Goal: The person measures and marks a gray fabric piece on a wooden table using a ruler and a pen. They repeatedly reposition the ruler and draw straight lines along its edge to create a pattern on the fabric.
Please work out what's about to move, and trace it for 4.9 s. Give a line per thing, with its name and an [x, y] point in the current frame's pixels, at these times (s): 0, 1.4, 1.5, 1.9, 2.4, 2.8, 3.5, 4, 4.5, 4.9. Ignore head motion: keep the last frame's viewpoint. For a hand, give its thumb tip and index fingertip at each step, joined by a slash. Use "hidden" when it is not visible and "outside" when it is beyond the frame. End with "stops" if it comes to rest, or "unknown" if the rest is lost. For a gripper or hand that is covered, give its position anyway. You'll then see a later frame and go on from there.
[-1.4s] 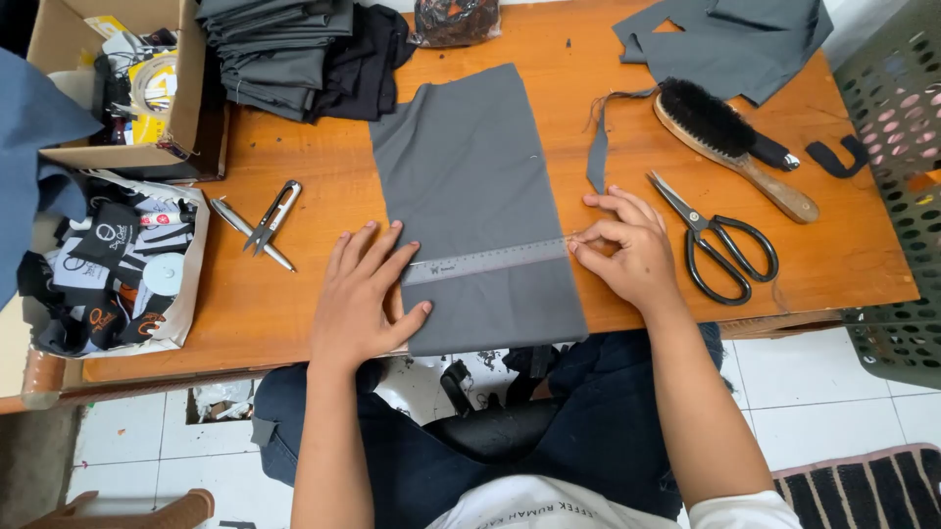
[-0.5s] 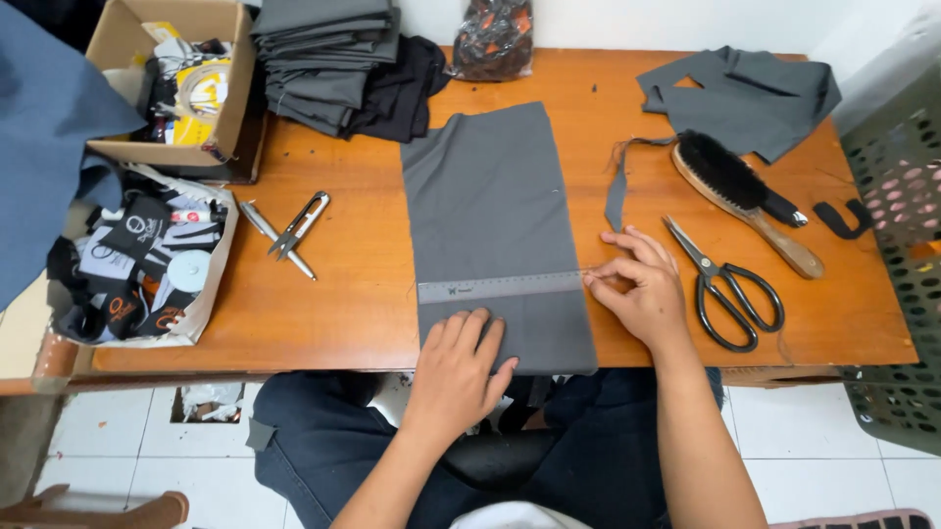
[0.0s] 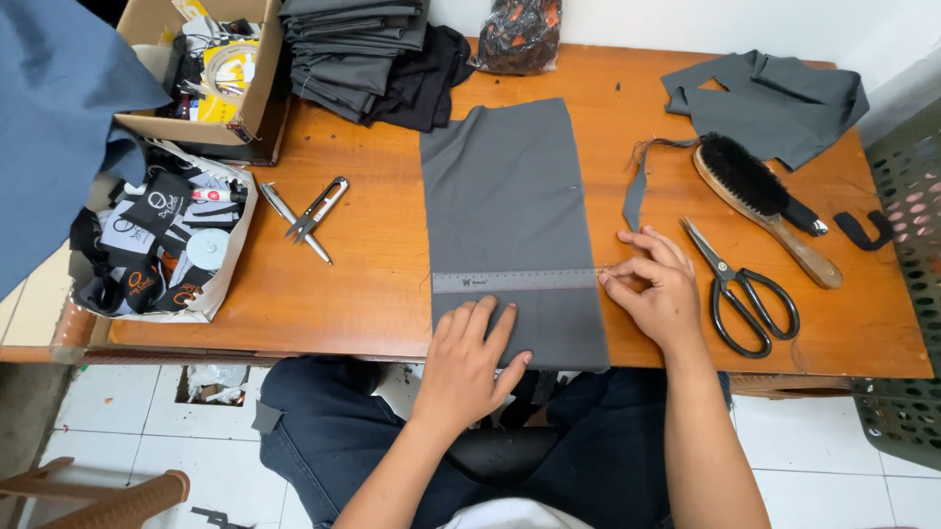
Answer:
clear plastic ruler: [520, 279] [519, 280] [519, 281] [520, 281] [522, 281] [521, 281] [523, 284] [545, 282] [530, 282] [529, 285]
silver pen: [296, 223] [296, 223] [296, 223] [296, 223] [296, 223] [296, 223] [296, 223] [283, 218] [327, 262] [473, 226]
left hand: [528, 352]/[512, 308] [483, 338]/[458, 306] [484, 338]/[459, 306] [493, 337]/[468, 297] [497, 335]/[470, 295] [526, 347]/[477, 299] [532, 358]/[488, 289] [534, 364]/[506, 286] [538, 364]/[483, 287] [534, 364]/[482, 287]
right hand: [605, 279]/[607, 275] [604, 278]/[607, 274] [604, 278]/[607, 275] [605, 280]/[607, 276] [605, 280]/[607, 275] [606, 282]/[606, 275] [566, 256]/[564, 228] [295, 276]/[303, 241] [365, 289]/[354, 297] [424, 261]/[426, 254]

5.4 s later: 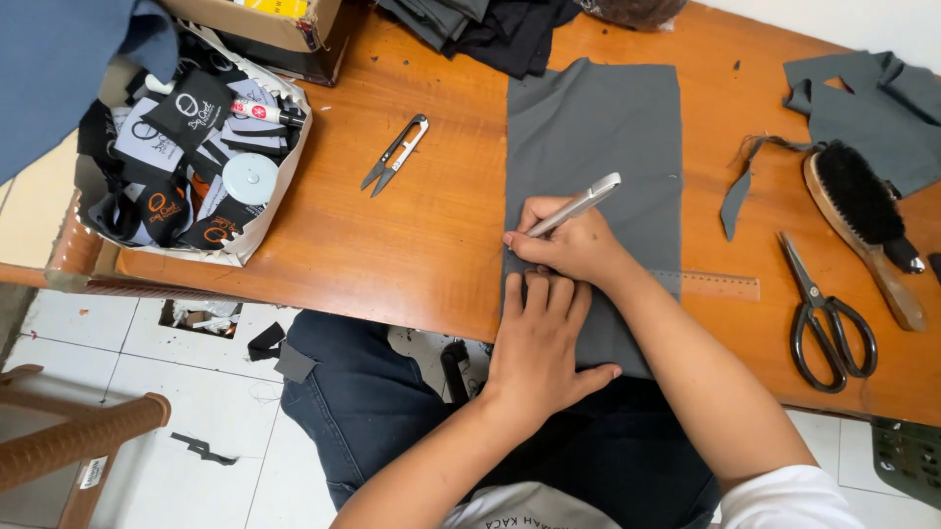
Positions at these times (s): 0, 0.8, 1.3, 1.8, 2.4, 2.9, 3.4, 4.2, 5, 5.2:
gray fabric piece: [606, 206] [606, 206] [606, 206] [606, 206] [606, 206] [606, 206] [588, 257] [592, 229] [654, 230] [654, 235]
clear plastic ruler: [640, 278] [638, 278] [638, 277] [637, 279] [635, 276] [655, 307] [716, 275] [729, 297] [829, 320] [754, 270]
silver pen: [566, 210] [580, 207] [571, 209] [571, 210] [618, 198] [762, 404] [713, 371] [758, 444] [824, 484] [769, 457]
left hand: [612, 372]/[576, 282] [609, 375]/[574, 282] [609, 374]/[575, 284] [609, 374]/[575, 284] [613, 382]/[576, 280] [568, 398]/[541, 319] [528, 401]/[528, 349] [539, 275]/[538, 206] [726, 258]/[736, 190] [603, 229]/[602, 155]
right hand: [510, 238]/[522, 242] [517, 231]/[532, 237] [513, 234]/[530, 243] [514, 234]/[528, 242] [546, 195]/[548, 201] [725, 368]/[739, 365] [747, 357]/[750, 357] [791, 433]/[781, 405] [843, 438]/[848, 452] [789, 414]/[786, 427]

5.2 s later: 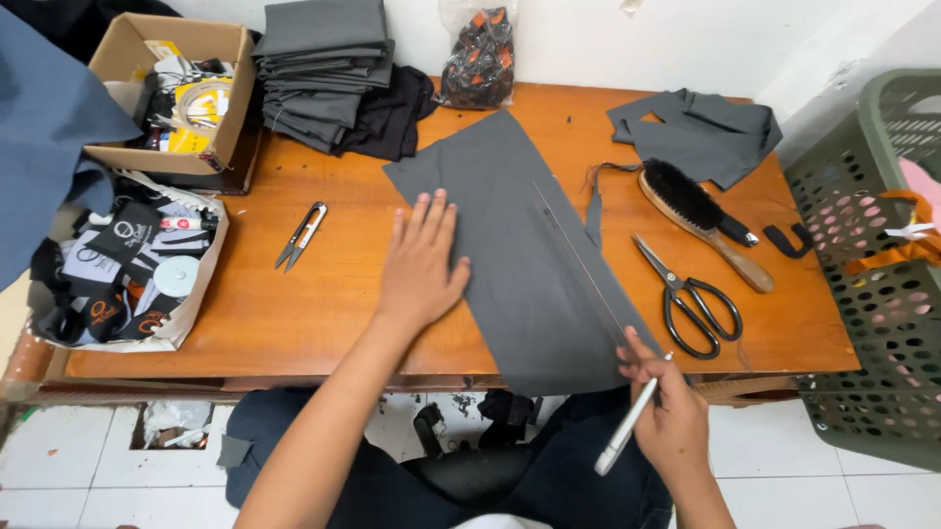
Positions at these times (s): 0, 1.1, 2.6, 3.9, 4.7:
gray fabric piece: [522, 257] [494, 261] stops
clear plastic ruler: [581, 264] [419, 302] [420, 285] stops
silver pen: [632, 416] [530, 385] [521, 383] stops
left hand: [468, 259]/[453, 203] [432, 311]/[399, 249] [438, 303]/[384, 246] stops
right hand: [638, 374]/[638, 386] [509, 348]/[522, 353] [488, 372]/[513, 366] stops

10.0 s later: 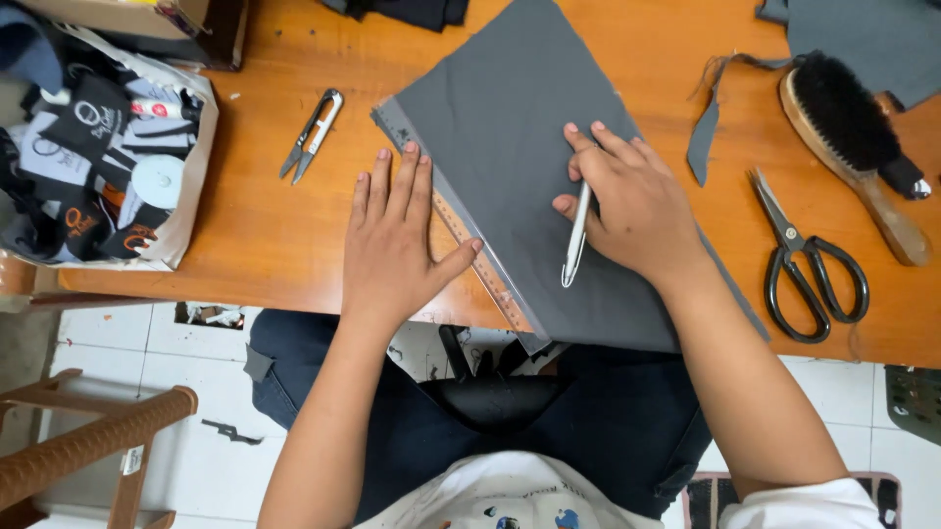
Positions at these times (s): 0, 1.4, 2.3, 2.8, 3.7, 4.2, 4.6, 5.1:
silver pen: [578, 228] [540, 162] [538, 167] [535, 166] [520, 213] [515, 219] [520, 197] [526, 180]
right hand: [555, 196]/[570, 134] [518, 144]/[530, 130] [524, 145]/[527, 128] [523, 144]/[528, 125] [491, 189]/[486, 182] [495, 187]/[479, 181] [499, 175]/[497, 159] [507, 160]/[518, 134]

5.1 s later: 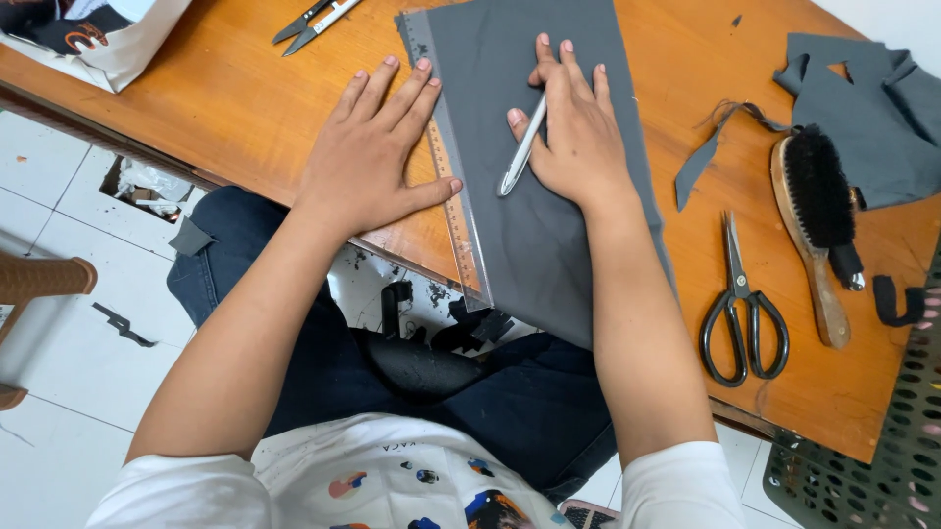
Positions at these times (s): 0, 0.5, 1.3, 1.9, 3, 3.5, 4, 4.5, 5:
silver pen: [525, 141] [526, 141] [517, 149] [520, 148] [521, 148] [521, 148] [520, 151] [580, 134] [593, 257]
right hand: [514, 113]/[533, 92] [516, 113]/[535, 97] [505, 127]/[528, 110] [505, 128]/[528, 112] [507, 128]/[528, 111] [507, 128]/[529, 113] [507, 129]/[529, 116] [570, 110]/[598, 94] [530, 227]/[513, 221]

